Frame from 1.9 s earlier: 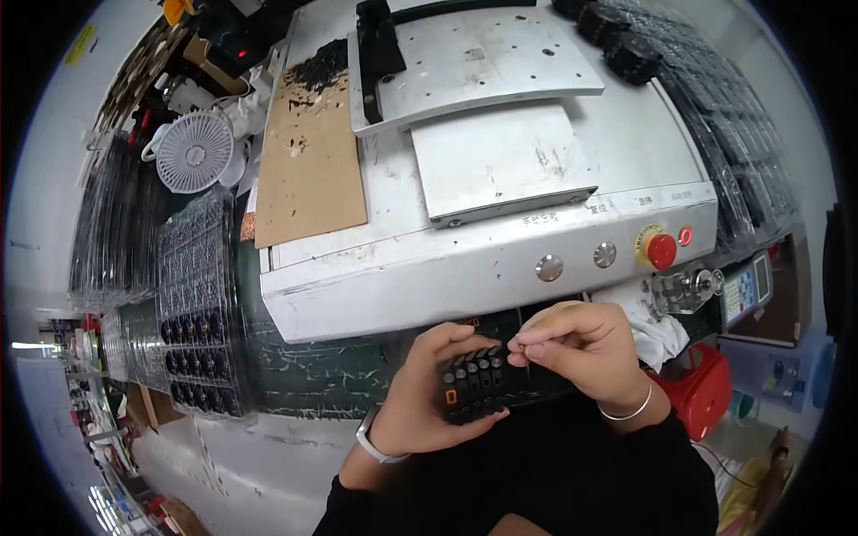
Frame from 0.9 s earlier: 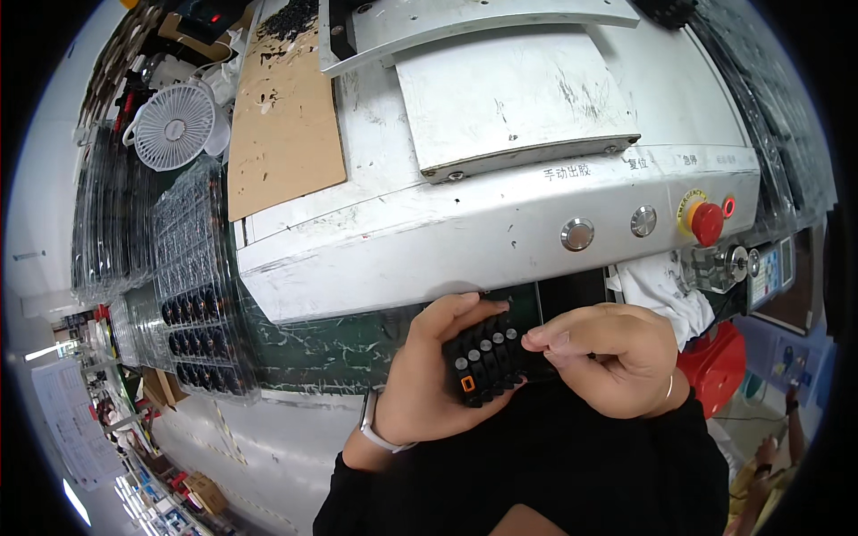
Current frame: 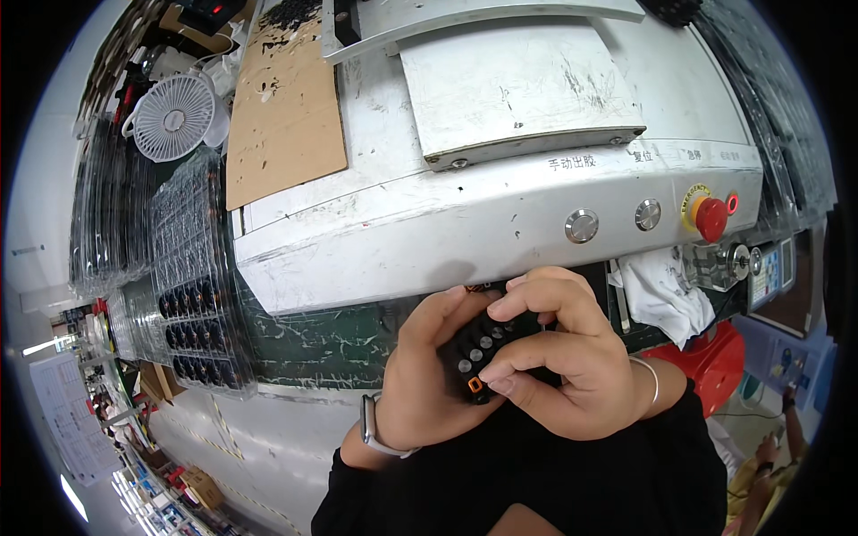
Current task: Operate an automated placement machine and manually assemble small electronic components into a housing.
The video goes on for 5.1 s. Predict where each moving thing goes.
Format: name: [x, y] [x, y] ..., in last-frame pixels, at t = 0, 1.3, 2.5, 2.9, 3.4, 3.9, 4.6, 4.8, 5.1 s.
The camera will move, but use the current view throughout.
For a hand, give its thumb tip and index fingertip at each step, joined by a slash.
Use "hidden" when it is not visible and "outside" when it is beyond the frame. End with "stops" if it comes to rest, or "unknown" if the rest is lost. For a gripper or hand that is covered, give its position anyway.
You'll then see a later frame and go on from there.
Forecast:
stack of black round housings: [480, 356] [481, 365] [399, 362] [414, 364] [427, 370] [449, 370] stops
small orange rectangular gasket: [475, 385] [468, 392] [381, 381] [399, 384] [412, 389] [431, 394] [443, 398] [445, 397] [459, 394]
small orange rectangular gasket: hidden [479, 383] [393, 376] [411, 378] [424, 383] [443, 387] [455, 388] [455, 387] [469, 384]
left hand: [512, 376]/[461, 284] [501, 383]/[448, 317] [446, 377]/[374, 308] [455, 377]/[390, 311] [469, 382]/[404, 313] [480, 388]/[424, 314] [485, 380]/[426, 314] [487, 376]/[422, 312] [489, 373]/[437, 317]
right hand: [497, 377]/[495, 377] [511, 426]/[500, 403] [502, 308]/[491, 293] [499, 302]/[490, 288] [507, 309]/[502, 305] [500, 376]/[493, 370] [473, 385]/[468, 376] [476, 378]/[470, 372] [480, 382]/[483, 364]

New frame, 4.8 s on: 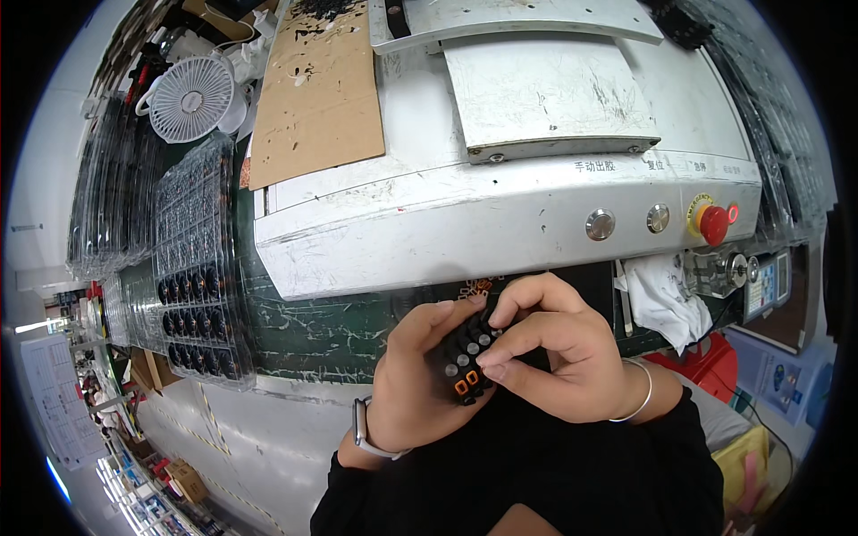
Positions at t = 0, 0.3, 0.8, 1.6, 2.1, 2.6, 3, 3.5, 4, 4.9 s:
stack of black round housings: [466, 360] [470, 363] [423, 358] hidden hidden hidden [417, 390] [433, 405] [468, 414] [476, 372]
small orange rectangular gasket: [461, 387] [474, 386] [410, 379] hidden hidden hidden [380, 396] [397, 405] [428, 415] [462, 400]
small orange rectangular gasket: [472, 378] [484, 376] [421, 371] hidden hidden hidden [388, 398] [405, 408] [441, 418] [475, 391]
small orange rectangular gasket: hidden hidden [433, 362] hidden hidden hidden [398, 400] [413, 410] [456, 420] [488, 382]
left hand: [500, 370]/[446, 301] [500, 368]/[459, 307] [471, 372]/[400, 311] [483, 263]/[484, 172] [459, 296]/[450, 201] [437, 379]/[408, 289] [464, 430]/[402, 322] [470, 456]/[414, 336] [500, 456]/[475, 348] [506, 386]/[453, 319]
right hand: [494, 368]/[490, 361] [496, 373]/[501, 355] [530, 348]/[520, 316] [520, 240]/[526, 230] [472, 263]/[479, 249] [488, 303]/[497, 289] [636, 384]/[616, 352] [576, 360]/[564, 346] [547, 361]/[555, 348] [512, 383]/[513, 376]

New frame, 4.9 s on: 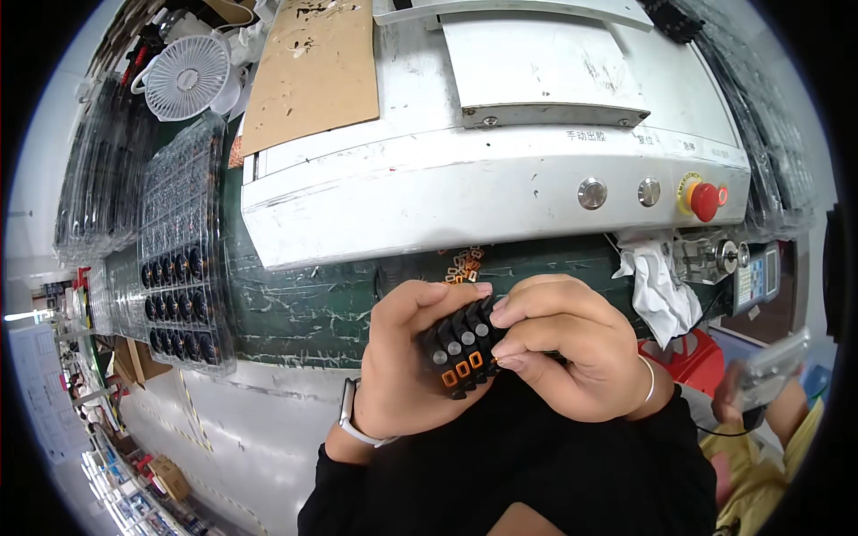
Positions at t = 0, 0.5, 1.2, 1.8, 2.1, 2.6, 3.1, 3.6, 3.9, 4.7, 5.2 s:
stack of black round housings: [464, 348] [469, 341] [450, 346] [402, 329] [404, 327] [424, 342] [432, 350] [440, 347] [451, 355] [470, 378] [480, 359]
small orange rectangular gasket: [449, 378] [463, 371] [435, 367] [385, 349] [389, 350] [406, 369] [420, 376] [431, 373] [441, 381] [446, 409] hidden
small orange rectangular gasket: [463, 368] [475, 361] [449, 359] [396, 342] [400, 342] [418, 361] [431, 368] [440, 363] [451, 373] [460, 403] hidden
small orange rectangular gasket: [476, 359] [486, 352] [461, 351] [407, 334] [411, 333] [431, 352] [443, 358] [451, 353] [462, 363] [474, 396] hidden
small orange rectangular gasket: [495, 359] [494, 343] [471, 343] [416, 326] [422, 326] [442, 344] [454, 349] [461, 345] [471, 356] hidden hidden
left hand: [494, 367]/[440, 287] [494, 356]/[451, 282] [478, 366]/[435, 295] [443, 344]/[379, 287] [447, 347]/[384, 285] [459, 361]/[398, 295] [461, 369]/[411, 303] [460, 365]/[417, 303] [465, 372]/[440, 309] [479, 381]/[482, 342] [489, 377]/[485, 337]
right hand: [502, 357]/[504, 348] [501, 343]/[506, 330] [501, 361]/[482, 344] [510, 259]/[509, 242] [502, 260]/[498, 244] [489, 341]/[486, 336] [482, 346]/[479, 336] [482, 341]/[491, 326] [497, 351]/[497, 330] [489, 399]/[447, 338] [470, 400]/[437, 339]

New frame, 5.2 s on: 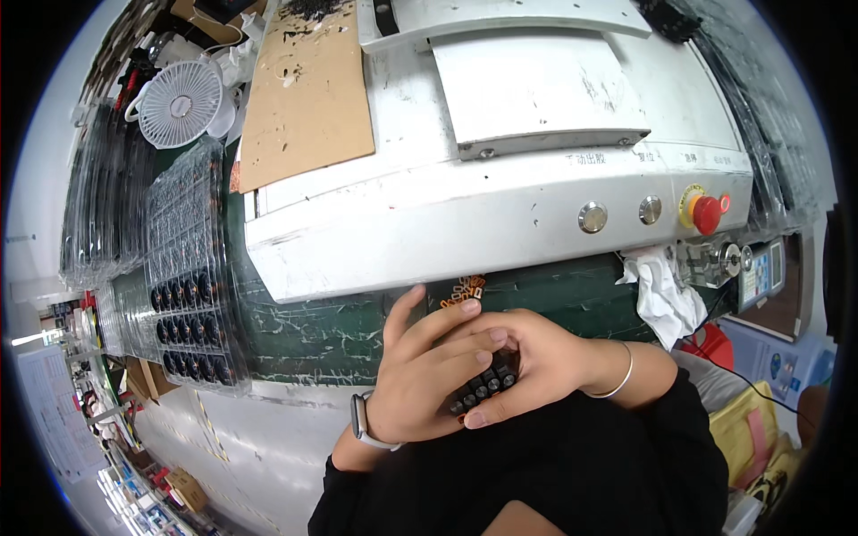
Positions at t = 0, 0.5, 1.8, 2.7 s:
stack of black round housings: [483, 383] hidden hidden [520, 360]
left hand: [492, 397]/[487, 363] [476, 344]/[475, 292] [457, 425]/[565, 335] [569, 504]/[626, 444]
right hand: [474, 422]/[442, 367] [442, 359]/[425, 318] [462, 351]/[439, 320] [448, 371]/[420, 334]

